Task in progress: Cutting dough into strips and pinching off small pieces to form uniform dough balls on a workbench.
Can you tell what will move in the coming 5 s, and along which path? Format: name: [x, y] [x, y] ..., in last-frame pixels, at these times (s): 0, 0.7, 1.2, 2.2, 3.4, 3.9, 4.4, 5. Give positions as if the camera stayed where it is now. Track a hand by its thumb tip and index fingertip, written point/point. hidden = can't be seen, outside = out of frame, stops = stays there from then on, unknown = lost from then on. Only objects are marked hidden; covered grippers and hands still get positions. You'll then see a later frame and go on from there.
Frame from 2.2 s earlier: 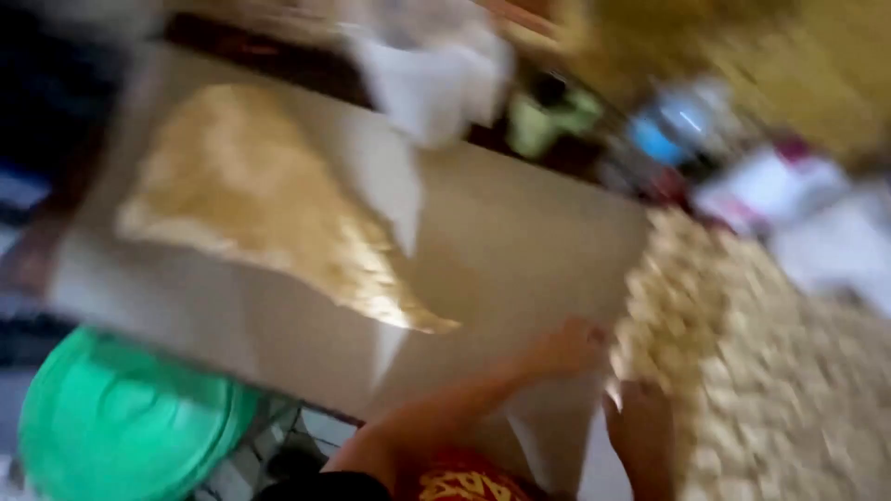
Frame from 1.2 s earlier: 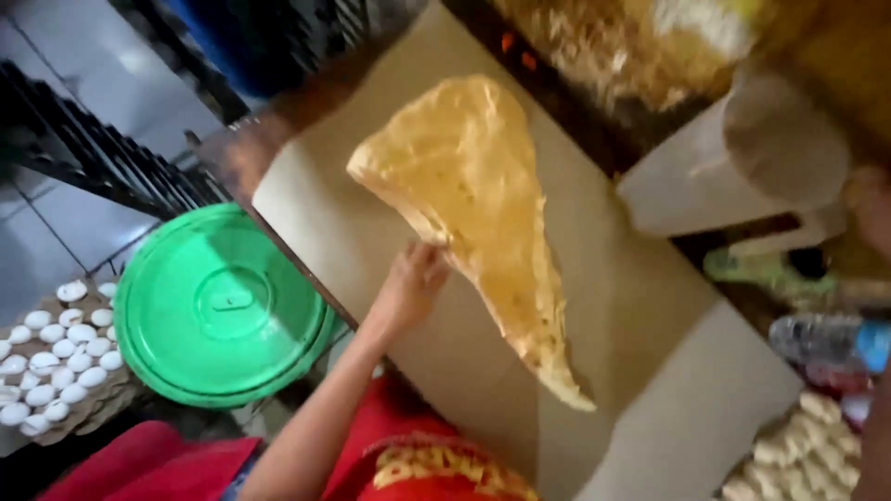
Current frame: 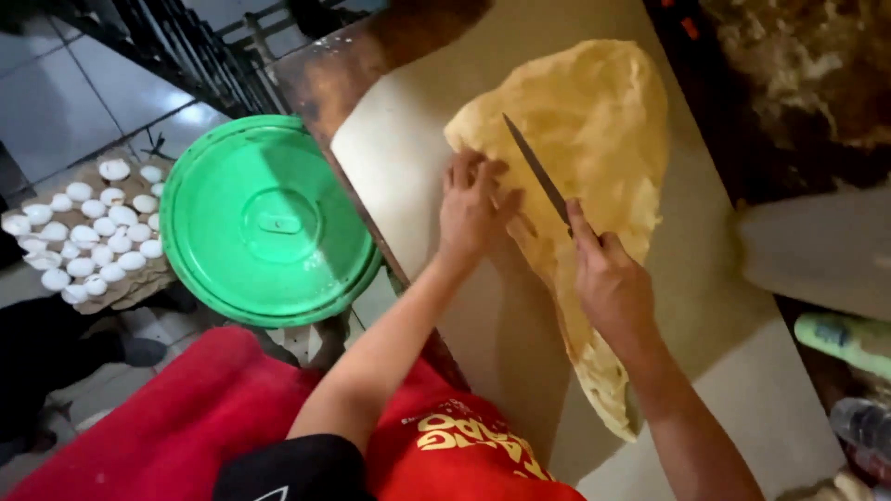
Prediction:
kitchen knife: [540, 174] [614, 342] [602, 335] [625, 402] [510, 182] [606, 295] [582, 285] [554, 263]
long dough strip: hidden [542, 268] [567, 308] [571, 348] [528, 278] [536, 278] [529, 272] [514, 284]
left hand: [518, 194]/[503, 169] [481, 223]/[485, 215] [583, 354]/[583, 345] [561, 435]/[567, 422] [499, 290]/[490, 274] [477, 180]/[457, 141] [407, 246]/[413, 215] [482, 304]/[498, 292]
right hand: [586, 246]/[569, 206] [663, 415]/[639, 363] [630, 390]/[616, 348] [664, 470]/[657, 442] [548, 238]/[531, 201] [669, 404]/[639, 312] [648, 380]/[616, 308] [584, 327]/[574, 293]

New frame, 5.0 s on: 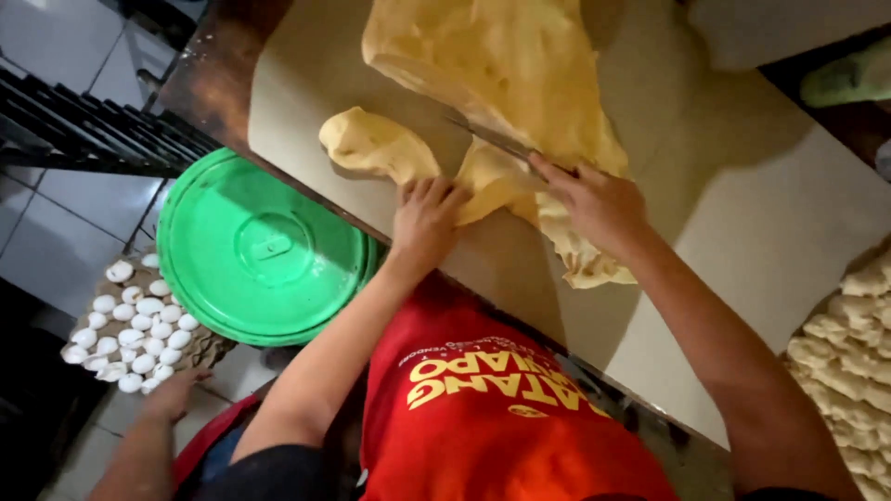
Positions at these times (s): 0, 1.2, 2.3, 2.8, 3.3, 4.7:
long dough strip: [480, 184] [559, 243] [563, 260] [570, 262] [598, 271] [467, 221]
small dough ball: hidden hidden [816, 390] [875, 450] [829, 362] hidden
left hand: [460, 218]/[467, 199] [592, 307]/[617, 273] [416, 116]/[405, 74] [478, 169]/[483, 154] [616, 280]/[648, 252] [356, 194]/[353, 143]
right hand: [557, 189]/[532, 160] outside [775, 364]/[822, 378] outside [850, 367]/[887, 384] [393, 266]/[427, 219]

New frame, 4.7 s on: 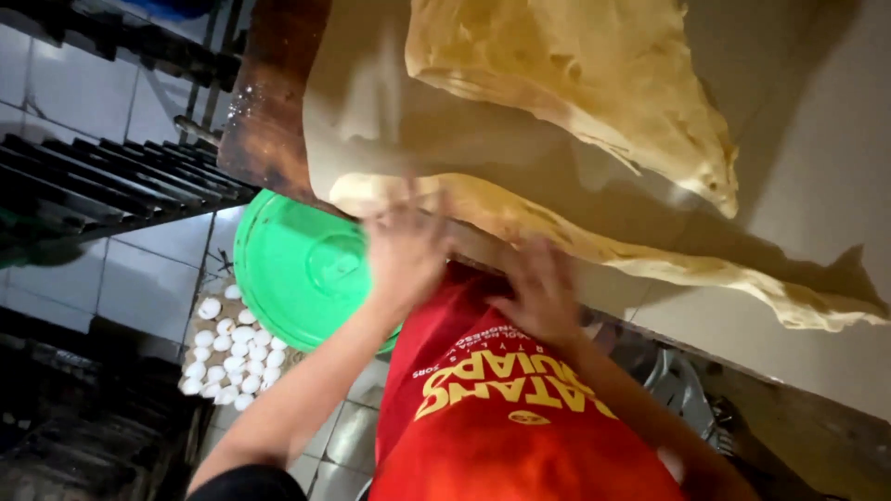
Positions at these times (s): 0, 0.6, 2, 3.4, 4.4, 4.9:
long dough strip: [571, 239] [593, 185] [588, 259] [706, 287] [666, 282] [741, 304]
left hand: [447, 232]/[434, 180] [342, 114]/[307, 62] [646, 283]/[661, 267] outside [824, 365]/[870, 340] outside
right hand: [494, 294]/[523, 241] [596, 229]/[610, 190] [735, 367]/[787, 348] outside [883, 381]/outside outside

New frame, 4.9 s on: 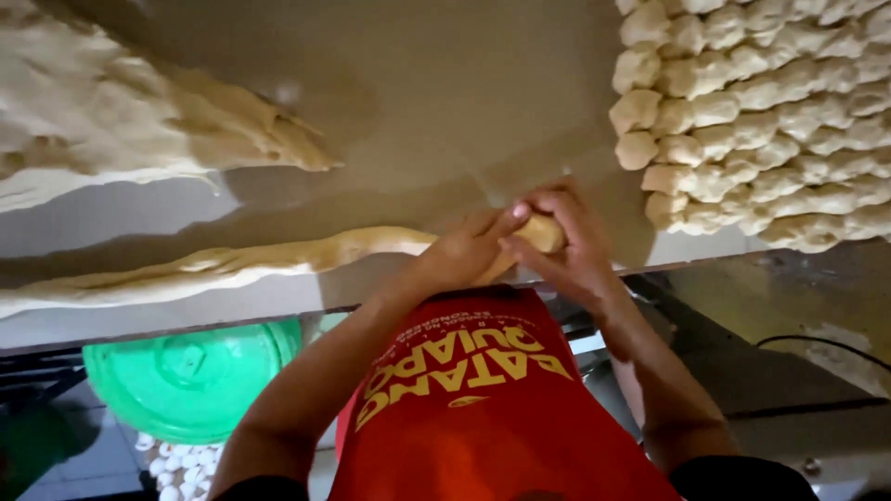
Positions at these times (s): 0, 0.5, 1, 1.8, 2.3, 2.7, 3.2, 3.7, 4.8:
long dough strip: [285, 259] [231, 257] [240, 246] [259, 249] [236, 253] [228, 264] [257, 262] [198, 273] [188, 289]
small dough ball: hidden [517, 222] [547, 209] hidden hidden hidden hidden hidden hidden
small dough ball: hidden hidden hidden hidden [506, 197] [524, 134] [630, 221] hidden hidden
left hand: [520, 204]/[520, 245] [466, 200]/[494, 210] [505, 242]/[529, 216] [487, 200]/[478, 182] [482, 209]/[497, 186] [481, 240]/[468, 246] [642, 191]/[630, 138] [28, 222]/outside [83, 244]/[25, 216]
right hand: [501, 248]/[519, 201] [466, 208]/[499, 199] [526, 178]/[545, 179] [506, 213]/[559, 147] [473, 194]/[489, 181] [484, 146]/[532, 92] [611, 230]/[627, 225] [311, 160]/[310, 129] [245, 192]/[251, 157]

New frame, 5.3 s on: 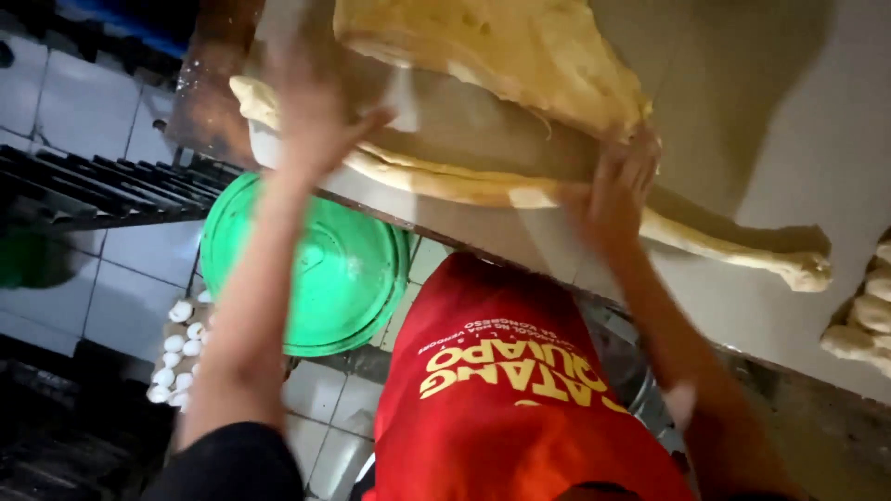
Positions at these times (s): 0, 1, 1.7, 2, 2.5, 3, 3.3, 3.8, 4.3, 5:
long dough strip: [522, 192] [580, 184] [610, 214] [622, 223] [624, 196] [653, 187] [657, 184] [711, 175] [717, 163] [671, 175]
left hand: [389, 123]/[335, 54] [480, 198]/[446, 138] [708, 283]/[730, 273] [706, 296]/[732, 272] [693, 248]/[717, 189] [806, 214]/[829, 190] [770, 233]/[779, 206] outside/[879, 215] outside [856, 198]/[875, 137]
right hand: [556, 173]/[609, 139] [617, 269]/[663, 217] [859, 224]/[847, 185] [658, 112]/[665, 112] outside [841, 67]/outside [841, 265]/outside outside outside outside/[885, 146]

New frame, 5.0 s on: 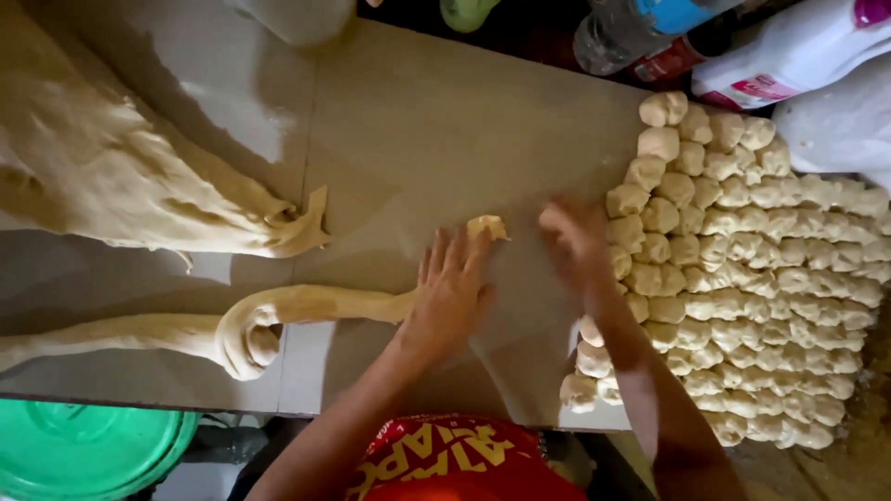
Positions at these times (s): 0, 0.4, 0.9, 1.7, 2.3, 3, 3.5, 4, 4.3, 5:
long dough strip: [253, 327] [256, 328] [244, 323] [272, 323] [262, 332] [262, 328] [263, 332] [269, 360] [246, 360] [256, 342]
small dough ball: [614, 153] [639, 104] [628, 106] [628, 106] [628, 106] [628, 106] [628, 106] [628, 106] [628, 106] hidden
small dough ball: hidden hidden hidden hidden [551, 270] [628, 138] [628, 157] [628, 157] [628, 157] hidden
small dough ball: hidden hidden hidden hidden hidden hidden hidden [558, 328] [537, 216] hidden
left hand: [489, 291]/[486, 231] [495, 293]/[498, 247] [461, 293]/[451, 240] [524, 297]/[524, 309] [512, 316]/[509, 326] [435, 327]/[411, 265] [443, 280]/[443, 322] [547, 334]/[535, 335] [509, 331]/[496, 274] [450, 314]/[438, 299]
right hand: [556, 224]/[545, 212] [646, 111]/[658, 100] [595, 161]/[598, 126] [628, 291]/[593, 261] [524, 252]/[536, 249] [610, 146]/[642, 142] [500, 276]/[501, 243] [524, 314]/[536, 305] [503, 235]/[560, 171] [560, 143]/[591, 100]

